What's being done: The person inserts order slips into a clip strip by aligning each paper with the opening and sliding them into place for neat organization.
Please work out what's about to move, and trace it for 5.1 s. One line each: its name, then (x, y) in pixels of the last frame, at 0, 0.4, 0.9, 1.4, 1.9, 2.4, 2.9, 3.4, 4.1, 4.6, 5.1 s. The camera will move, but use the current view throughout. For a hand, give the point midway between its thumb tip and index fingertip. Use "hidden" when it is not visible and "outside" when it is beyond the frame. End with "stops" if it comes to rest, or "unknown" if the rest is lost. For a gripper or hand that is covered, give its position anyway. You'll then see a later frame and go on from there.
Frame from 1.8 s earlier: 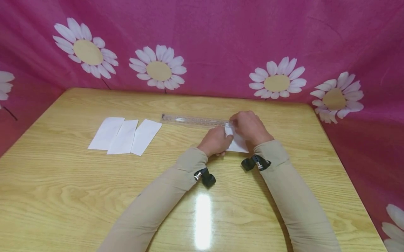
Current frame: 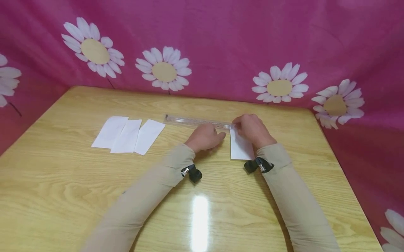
left hand: (221, 141) (202, 127) (180, 117) (166, 109) (146, 107) (134, 109) (125, 113) (125, 125) (121, 129) (119, 131) (120, 126)

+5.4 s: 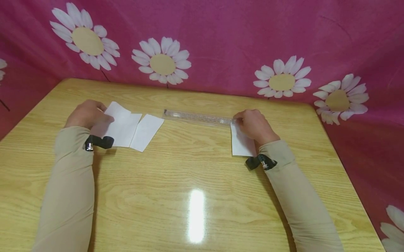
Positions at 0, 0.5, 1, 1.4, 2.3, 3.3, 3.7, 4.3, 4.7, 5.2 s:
white paper order slip: (111, 120) (113, 117) (112, 107) (114, 109) (122, 117) (130, 116) (137, 115) (143, 117) (145, 119) (148, 120)
left hand: (116, 117) (118, 108) (115, 101) (117, 107) (124, 111) (134, 113) (141, 110) (146, 114) (149, 114) (152, 112)

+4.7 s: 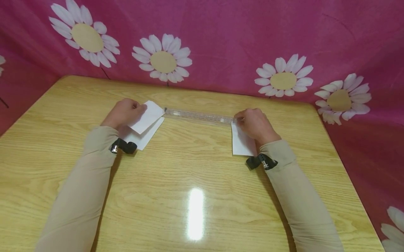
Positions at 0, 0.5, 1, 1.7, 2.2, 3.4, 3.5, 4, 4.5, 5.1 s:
white paper order slip: (145, 117) (148, 119) (151, 121) (152, 122) (153, 124) (152, 123) (153, 123) (154, 121) (157, 121) (160, 122)
left hand: (149, 112) (152, 111) (152, 118) (156, 116) (154, 117) (153, 118) (153, 119) (156, 118) (158, 121) (160, 121)

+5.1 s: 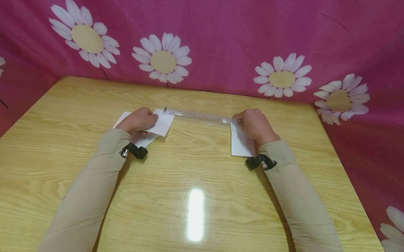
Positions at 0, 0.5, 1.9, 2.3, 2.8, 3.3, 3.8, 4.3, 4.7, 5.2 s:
white paper order slip: (160, 122) (162, 122) (171, 121) (173, 122) (178, 123) (181, 123) (184, 123) (187, 123) (190, 124) (195, 125)
left hand: (160, 121) (163, 121) (173, 123) (176, 123) (180, 121) (182, 123) (184, 124) (187, 125) (190, 125) (194, 125)

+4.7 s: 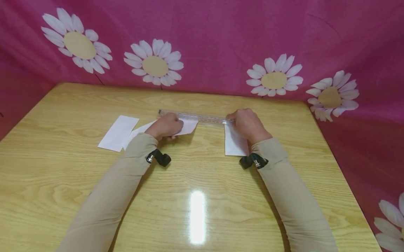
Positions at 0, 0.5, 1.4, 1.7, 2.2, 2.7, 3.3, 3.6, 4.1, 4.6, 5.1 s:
white paper order slip: (184, 125) (189, 126) (195, 127) (198, 127) (200, 128) (203, 128) (207, 128) (209, 130) (211, 130) (213, 132) (215, 135)
left hand: (184, 126) (188, 127) (192, 128) (195, 129) (198, 128) (201, 129) (204, 130) (206, 129) (209, 130) stops

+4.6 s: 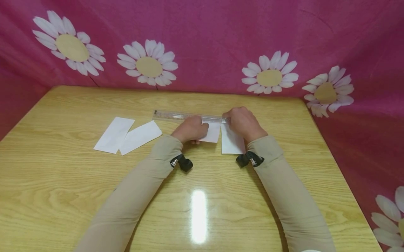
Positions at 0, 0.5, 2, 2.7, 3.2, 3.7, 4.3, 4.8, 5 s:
left hand: (207, 129) (206, 129) (205, 132) (183, 128) (174, 128) (168, 123) (158, 116) (149, 114) (144, 114)

